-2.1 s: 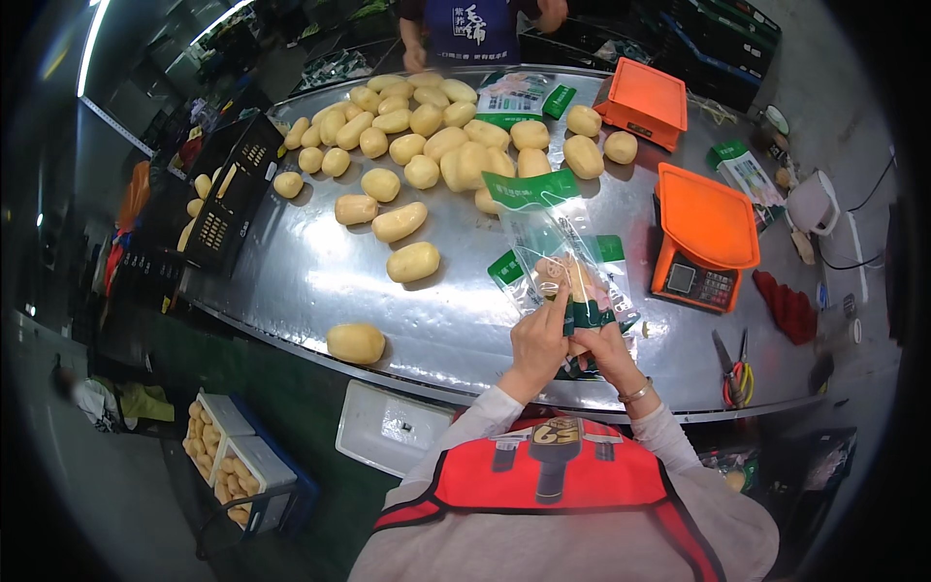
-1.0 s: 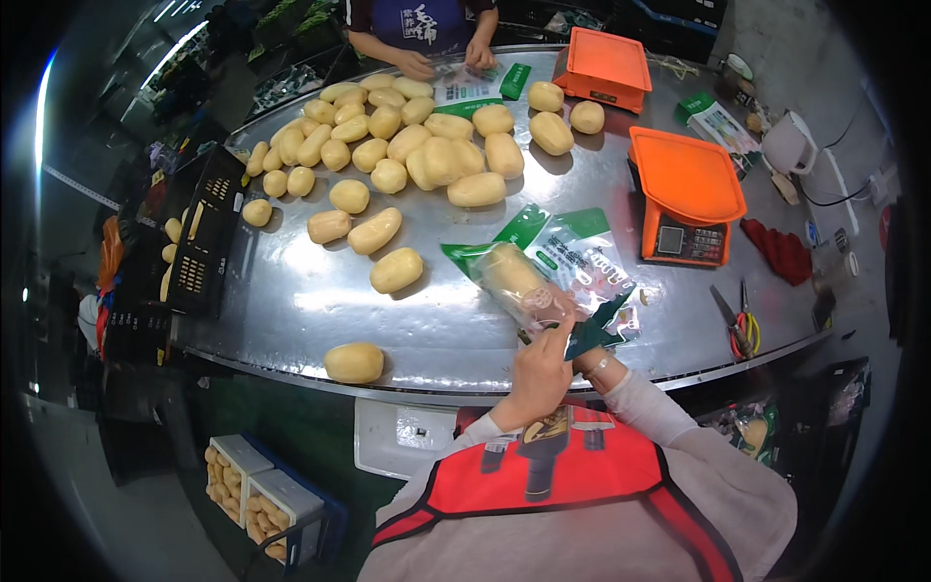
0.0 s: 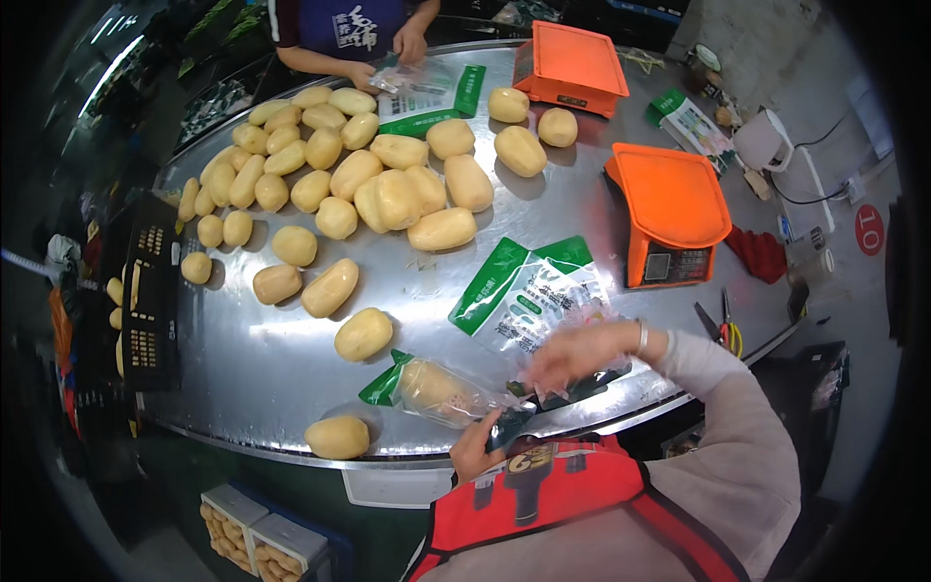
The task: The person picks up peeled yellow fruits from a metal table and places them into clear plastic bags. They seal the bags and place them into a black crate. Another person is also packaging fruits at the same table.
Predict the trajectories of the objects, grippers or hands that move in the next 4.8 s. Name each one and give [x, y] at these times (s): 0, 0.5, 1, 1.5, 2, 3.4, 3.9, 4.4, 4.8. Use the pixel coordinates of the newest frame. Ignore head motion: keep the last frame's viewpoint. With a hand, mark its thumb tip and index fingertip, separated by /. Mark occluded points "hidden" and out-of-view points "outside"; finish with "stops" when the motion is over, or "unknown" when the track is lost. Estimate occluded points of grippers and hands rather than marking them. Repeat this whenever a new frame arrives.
clear plastic bag with green trim: [448, 397] [445, 401] [447, 392] [443, 395] [445, 401] [423, 382] [431, 387] [445, 391] [450, 397]
peeled yellow lotus root: [432, 386] [430, 391] [432, 383] [431, 389] [436, 396] [404, 375] [422, 386] stops
long peeled yellow lotus root: [397, 198] [397, 198] [397, 198] [397, 198] [397, 198] [520, 354] [515, 429] [466, 404] [445, 399]
peeled yellow lotus root with holed end: [441, 228] [441, 234] [441, 245] [376, 252] stops
left hand: [499, 434]/[498, 412] [505, 446]/[504, 419] [512, 434]/[506, 407] [518, 428]/[511, 395] [518, 430]/[510, 409] [441, 385]/[434, 375] [491, 399]/[483, 383] [511, 416]/[503, 398] [512, 422]/[505, 404]
right hand: [547, 388]/[527, 386] [474, 222]/[460, 215] [476, 250]/[470, 238] [476, 231]/[476, 229] [445, 565]/outside [571, 364]/[521, 338] [517, 438]/[512, 392] [503, 420]/[499, 415] [496, 408]/[485, 380]

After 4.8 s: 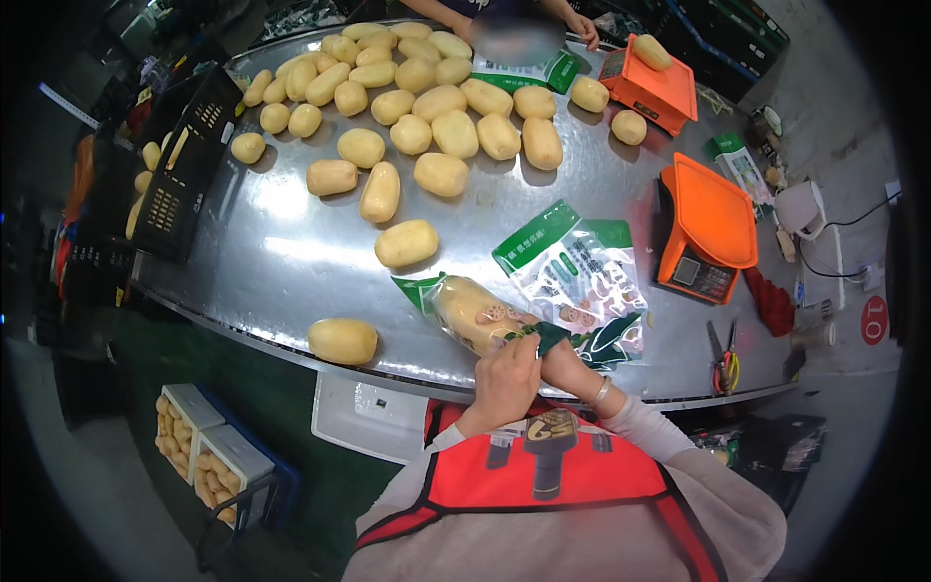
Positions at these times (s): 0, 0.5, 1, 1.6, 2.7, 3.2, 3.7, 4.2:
clear plastic bag with green trim: [483, 317] [471, 318] [442, 293] [620, 414] [683, 542] [674, 528] [666, 515] [673, 529]
long peeled yellow lotus root: [480, 316] [453, 306] [448, 292] hidden [706, 538] [703, 531] [699, 525] [696, 519]
left hand: [534, 360]/[534, 337] [544, 370]/[542, 350] [439, 276]/[436, 269] [629, 436]/[624, 423] [646, 505]/[652, 500] [648, 483]/[654, 475] [669, 480]/[679, 475] [701, 469]/[723, 465]
right hand: [515, 349]/[512, 320] [479, 351]/[463, 329] [494, 343]/[480, 306] [577, 418]/[652, 352] [661, 533]/[665, 523] [687, 528]/[691, 528] [673, 515]/[685, 520] [676, 509]/[690, 517]

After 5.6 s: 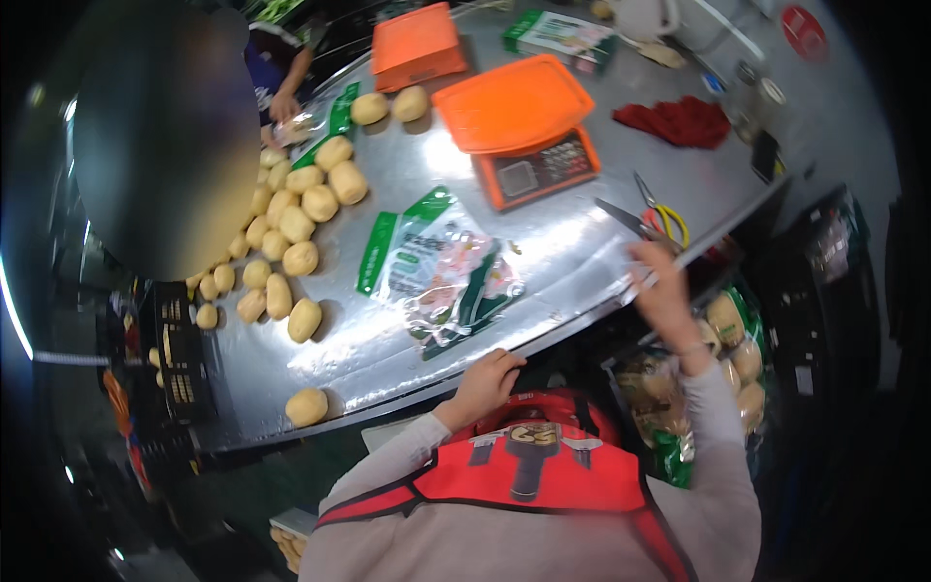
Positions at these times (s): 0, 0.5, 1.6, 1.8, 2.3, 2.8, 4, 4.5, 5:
clear plastic bag with green trim: [436, 272] [428, 259] [362, 261] [333, 280] [217, 380] [276, 361] [279, 349] [305, 336] [314, 328]
plump peeled yellow lotus root: [319, 202] [319, 202] [319, 202] [319, 202] [319, 202] [319, 202] [296, 268] [352, 345] [382, 344]
left hand: [519, 374]/[525, 363] [416, 377]/[417, 367] [412, 315]/[400, 305] [357, 342]/[340, 328] [252, 416]/[247, 413] [309, 396]/[291, 363] [314, 387]/[293, 355] [336, 362]/[319, 332] [369, 360]/[346, 333]
right hand: [636, 278]/[633, 255] [502, 288]/[500, 285] [399, 322]/[405, 308] [388, 331]/[392, 315] [476, 316]/[448, 298] [344, 214]/[339, 194] [308, 244]/[294, 256] [349, 322]/[352, 347] [379, 338]/[379, 326]

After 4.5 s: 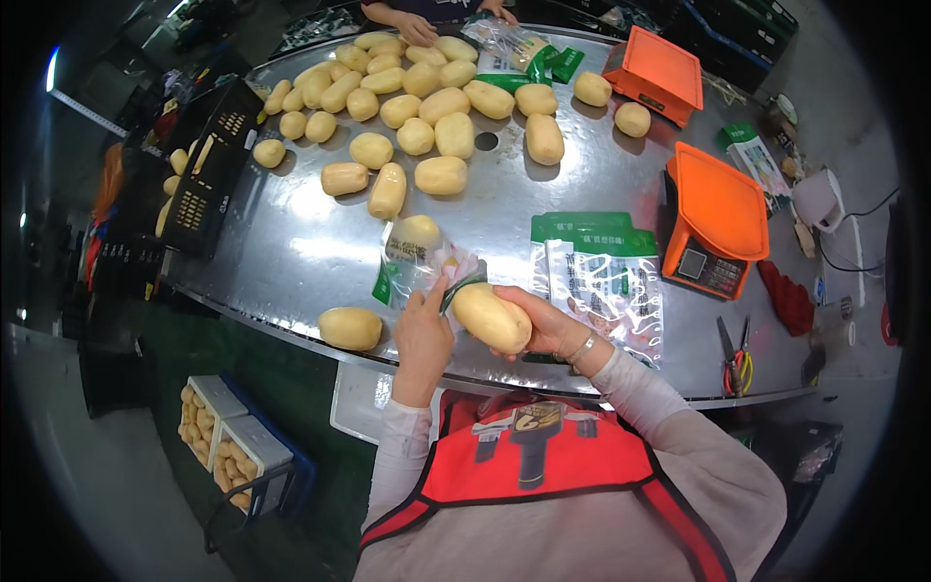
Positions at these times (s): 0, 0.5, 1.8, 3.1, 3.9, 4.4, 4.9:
clear plastic bag with green trim: [426, 269] [452, 272] [473, 247] [492, 239] [497, 261] [496, 301] [456, 295]
plump peeled yellow lotus root: [490, 317] [516, 332] [525, 321] [524, 260] [510, 261] [473, 284] [422, 288]
left hand: [439, 316]/[443, 275] [486, 337]/[480, 296] [529, 315]/[524, 273] [537, 324]/[538, 288] [561, 344]/[563, 321] [569, 364]/[568, 344] [509, 347]/[514, 320]
right hand: [496, 289]/[469, 312] [514, 323]/[502, 304] [539, 309]/[521, 308] [537, 284]/[524, 266] [526, 280]/[512, 263] [482, 315]/[474, 286] [464, 322]/[454, 310]

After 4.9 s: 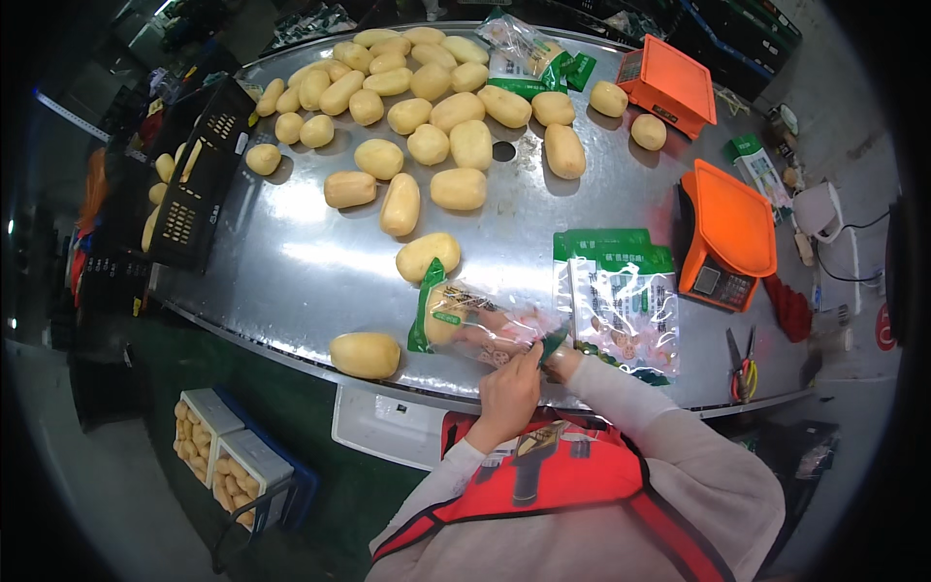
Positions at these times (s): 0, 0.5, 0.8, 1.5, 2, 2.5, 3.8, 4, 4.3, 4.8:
clear plastic bag with green trim: [484, 323] [502, 338] [512, 342] [518, 343] stops
plump peeled yellow lotus root: [445, 314] [485, 336] stops
peeled yellow lotus root with holed end: [458, 189] [458, 189] [451, 195] [574, 224] [616, 247] [628, 358] [667, 374] [666, 361] [652, 370] [551, 434]
knife with dark handle: [736, 364] [736, 364] [736, 364] [736, 364] [736, 364] [736, 364] [736, 364] [731, 363] [734, 337] [579, 451]
left hand: [539, 373]/[545, 347] [543, 375]/[551, 347] [543, 382]/[551, 351] [554, 386]/[562, 362] [560, 381]/[567, 360] [562, 369]/[564, 348] [669, 399]/[667, 350] [675, 387]/[660, 337] [658, 400]/[641, 335] [584, 442]/[530, 411]
right hand: [488, 347]/[475, 333] [547, 278]/[537, 283] [463, 217]/[442, 183] [602, 208]/[562, 209] [642, 232]/[593, 226] [648, 345]/[601, 337] [711, 362]/[716, 352] [730, 382]/[740, 365] [729, 364]/[731, 349] [606, 431]/[614, 419]

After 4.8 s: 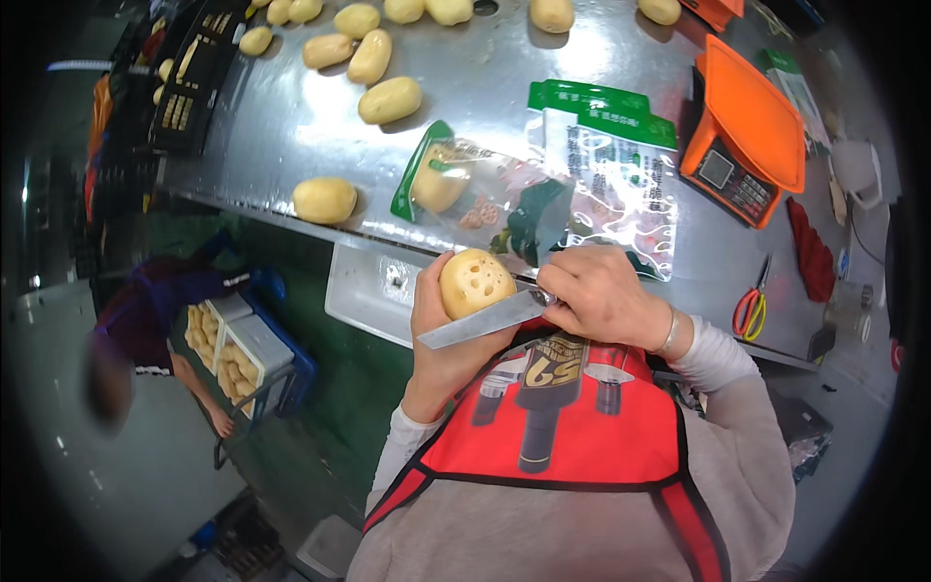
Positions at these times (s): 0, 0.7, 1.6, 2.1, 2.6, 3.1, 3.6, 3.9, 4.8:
clear plastic bag with green trim: [480, 192] [480, 192] [480, 192] [480, 192] [480, 192] [486, 192] [476, 187] [480, 184] [443, 170]
peeled yellow lotus root with holed end: [477, 287] [455, 287] [452, 268] [462, 231] [597, 225] [609, 260] [535, 219] [512, 196] [403, 167]
knife with dark handle: [502, 313] [474, 320] [552, 139] [686, 187] [735, 278] stops
left hand: [521, 310]/[458, 255] [489, 311]/[432, 255] [485, 299]/[428, 212] [502, 269]/[441, 178] [630, 275]/[582, 188] [526, 241]/[507, 196] [517, 247]/[516, 222] [529, 240]/[528, 228] [379, 156]/[377, 152]
right hand: [550, 302]/[558, 285] [522, 308]/[524, 288] [573, 162]/[583, 155] [687, 221]/[693, 207] [652, 296]/[681, 232] [623, 243]/[597, 231] [539, 209]/[532, 207] [501, 207]/[511, 189] [527, 168]/[514, 104]

